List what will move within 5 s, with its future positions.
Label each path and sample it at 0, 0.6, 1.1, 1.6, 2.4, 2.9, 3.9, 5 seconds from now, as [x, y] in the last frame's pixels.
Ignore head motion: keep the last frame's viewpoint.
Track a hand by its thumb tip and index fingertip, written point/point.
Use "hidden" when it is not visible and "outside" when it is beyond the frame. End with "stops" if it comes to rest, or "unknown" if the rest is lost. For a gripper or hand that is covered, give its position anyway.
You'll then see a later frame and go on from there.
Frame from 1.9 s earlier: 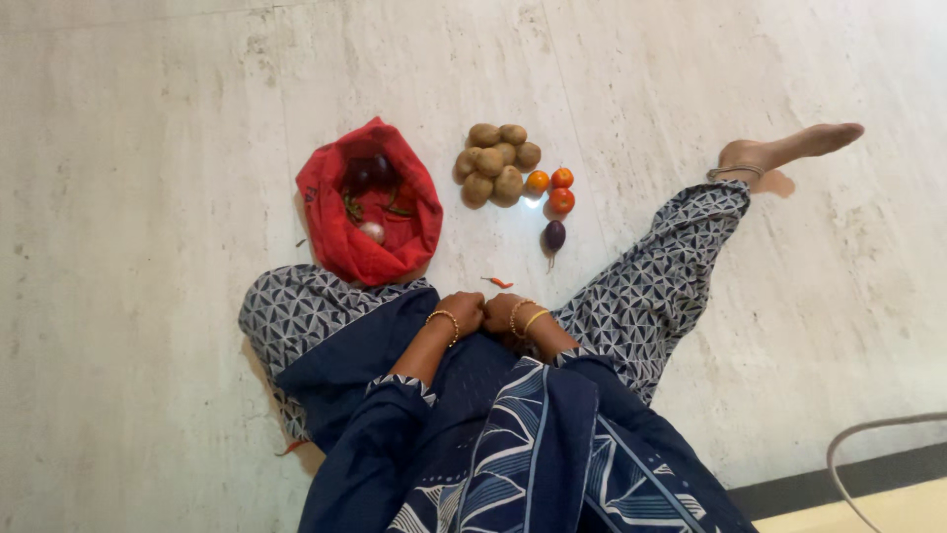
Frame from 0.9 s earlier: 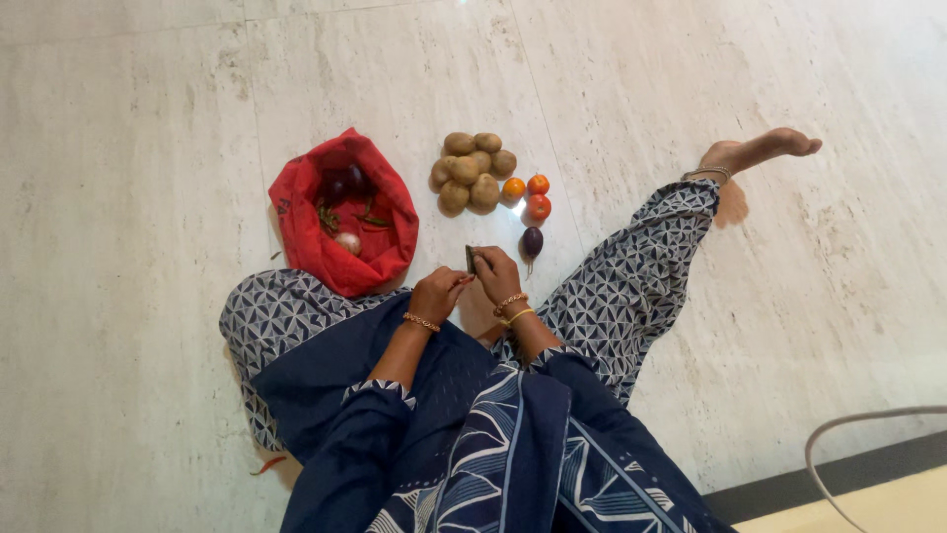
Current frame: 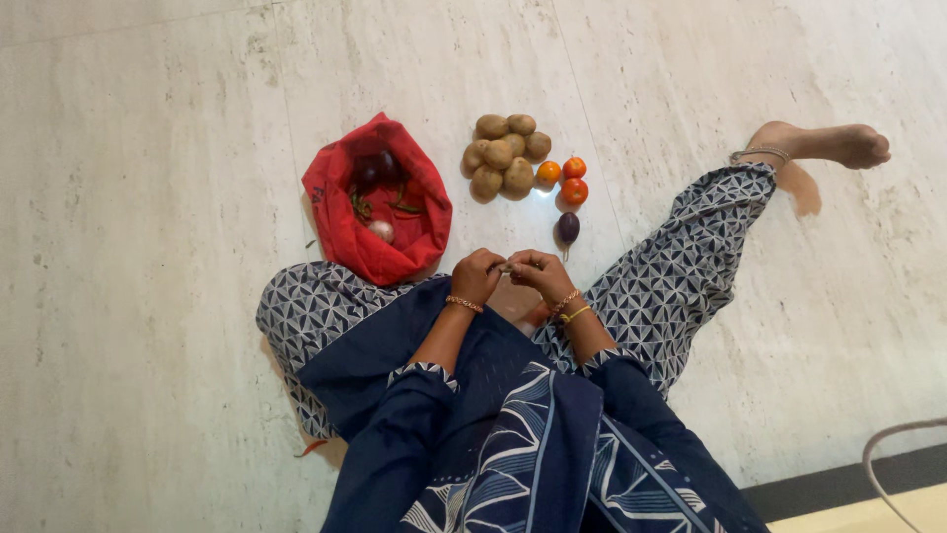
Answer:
small dark green scrub pad: [507, 266] [531, 283] [508, 278] [507, 296] [502, 292] [496, 286] [494, 265] [489, 266]
small purple eggplant: [386, 163] [386, 163] [386, 163] hidden hidden [396, 203] [484, 272] [480, 273]
left hand: [503, 267]/[502, 264] [484, 261]/[480, 259] [465, 233]/[459, 224] [383, 167]/[365, 149] [409, 196]/[410, 184] [411, 211]/[397, 182] [500, 285]/[485, 258] [494, 286]/[482, 258]
right hand: [519, 267]/[513, 264] [538, 289]/[534, 283] [511, 279]/[510, 273] [512, 295]/[510, 283] [506, 295]/[504, 282] [504, 292]/[497, 279] [502, 271]/[495, 263] [498, 270]/[490, 262]

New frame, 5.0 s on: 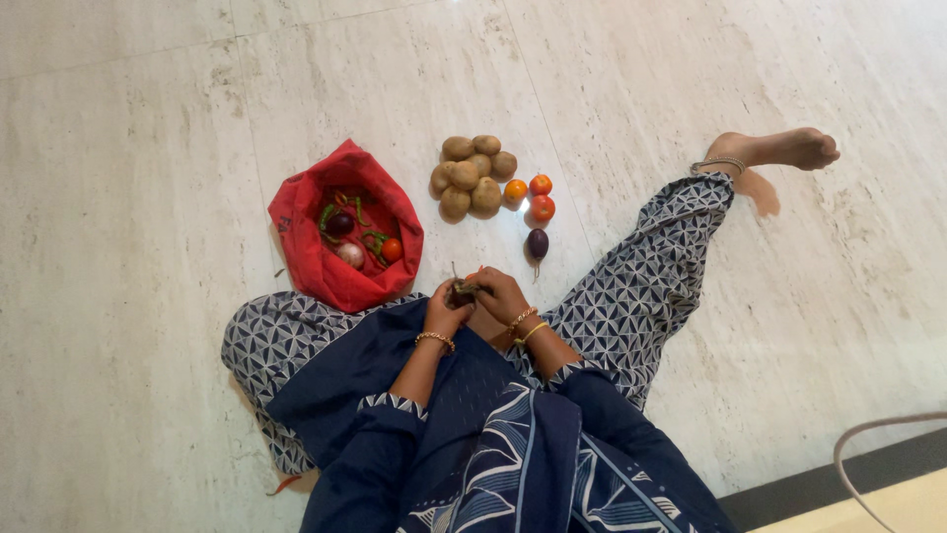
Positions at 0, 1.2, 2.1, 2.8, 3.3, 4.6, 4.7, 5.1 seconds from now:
small dark green scrub pad: [466, 287] [473, 276] [474, 277] [471, 281] [473, 280] [478, 274] [479, 271] [473, 282]
left hand: [473, 307]/[460, 279] [477, 301]/[463, 277] [466, 292]/[453, 271] stops

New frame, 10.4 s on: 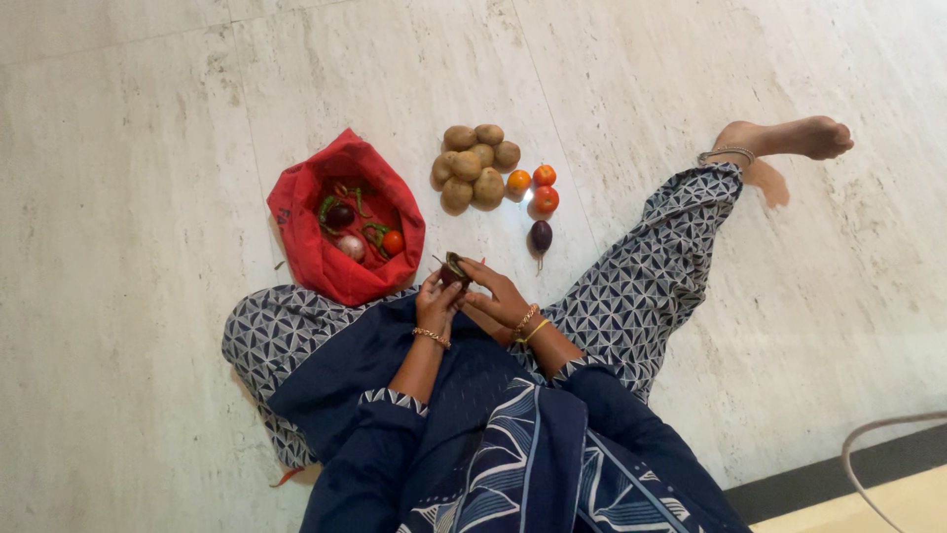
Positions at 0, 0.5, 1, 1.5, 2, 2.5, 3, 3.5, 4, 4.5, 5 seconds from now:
small dark green scrub pad: [457, 265] [460, 264] [493, 264] [565, 239] [583, 235] [482, 282] [467, 300] [492, 303] [485, 284] [480, 308] [483, 300]
small purple eggplant: [453, 277] [459, 277] [485, 269] [564, 236] [560, 250] stops
small purple eggplant: [339, 215] [339, 215] [339, 215] [339, 215] [339, 215] [339, 215] [354, 235] [360, 238] [373, 219] [457, 284] [466, 282]
left hand: [459, 285]/[447, 268] [463, 286]/[451, 270] [468, 296]/[463, 272] [454, 288]/[453, 279] [447, 284]/[445, 275] [345, 244]/[346, 225] [350, 246]/[354, 232] [351, 252]/[356, 232] [368, 237]/[352, 212] [454, 295]/[449, 279] [458, 298]/[461, 280]
right hand: [467, 298]/[462, 264] [467, 296]/[463, 261] [480, 281]/[486, 244] [562, 243]/[572, 226] [581, 240]/[585, 226] [497, 286]/[486, 286] [475, 300]/[470, 302] [496, 303]/[496, 302] [496, 287]/[488, 277] [483, 305]/[479, 299] [476, 302]/[474, 292]

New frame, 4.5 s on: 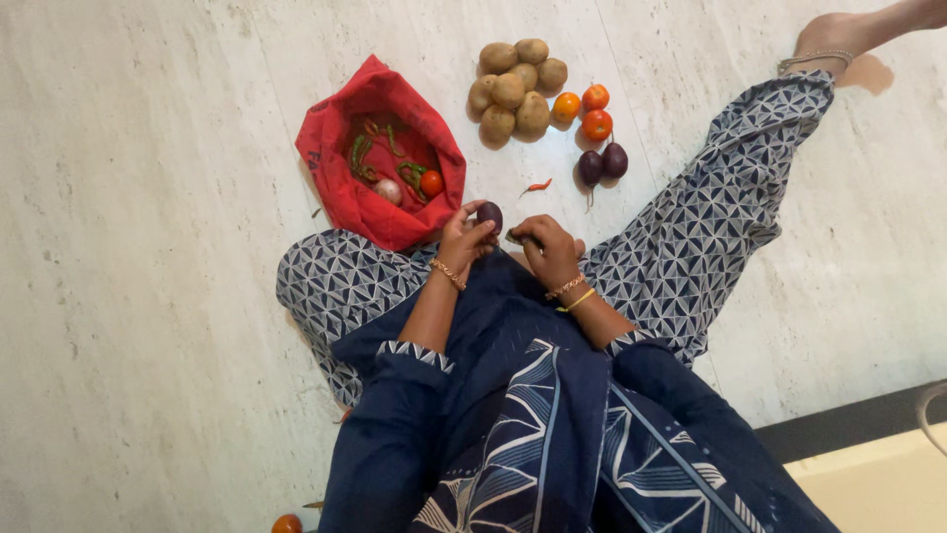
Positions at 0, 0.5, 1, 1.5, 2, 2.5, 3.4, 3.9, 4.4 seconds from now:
small dark green scrub pad: [519, 237] [522, 228] [523, 216] [529, 218] [523, 220] [522, 219] [515, 226] stops
small purple eggplant: [488, 218] [500, 214] [505, 221] [514, 230] [510, 230] [505, 231] [494, 227] stops
left hand: [491, 223]/[485, 204] [496, 225]/[498, 204] [504, 223]/[508, 212] [511, 238]/[512, 221] [508, 238]/[507, 222] [511, 245]/[505, 217] [508, 241]/[498, 214] [503, 236]/[497, 210] [501, 237]/[498, 210]
right hand: [523, 234]/[518, 227] [515, 230]/[512, 219] [522, 219]/[522, 209] [526, 218]/[524, 208] [522, 220]/[520, 211] [521, 221]/[517, 210] [514, 229]/[511, 220] stops

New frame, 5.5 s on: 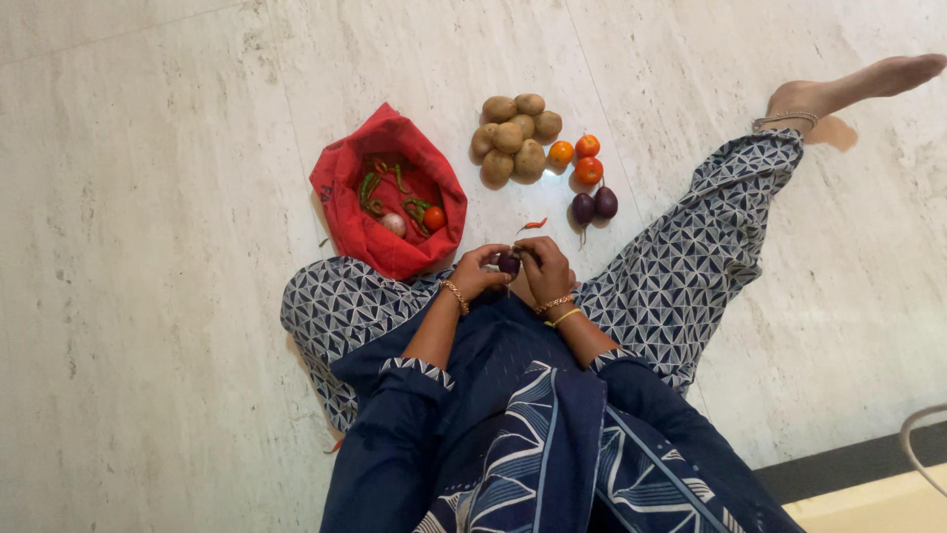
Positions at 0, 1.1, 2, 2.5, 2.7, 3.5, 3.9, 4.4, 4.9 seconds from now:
small dark green scrub pad: [525, 253] [629, 233] [569, 234] [523, 237] [500, 255] [502, 266] [520, 261] [511, 254] [498, 266]
small purple eggplant: [507, 262] [616, 230] [597, 228] stops
small pale onion: [392, 224] [392, 224] [436, 233] [464, 239] [486, 258] [490, 258] [502, 264] [506, 269] [494, 274]
left hand: [507, 277]/[508, 248] [499, 265]/[503, 245] [400, 219]/[394, 210] [473, 248]/[463, 223] [488, 264]/[477, 246] [489, 253]/[482, 250] [503, 264]/[495, 247] [511, 272]/[507, 251] [512, 274]/[512, 259]
right hand: [523, 254]/[520, 244] [612, 224]/[628, 218] [562, 230]/[567, 220] [525, 234]/[519, 224] [500, 256]/[496, 244] [504, 268]/[499, 258] [517, 258]/[512, 248] [514, 250]/[509, 246] [503, 265]/[496, 258]

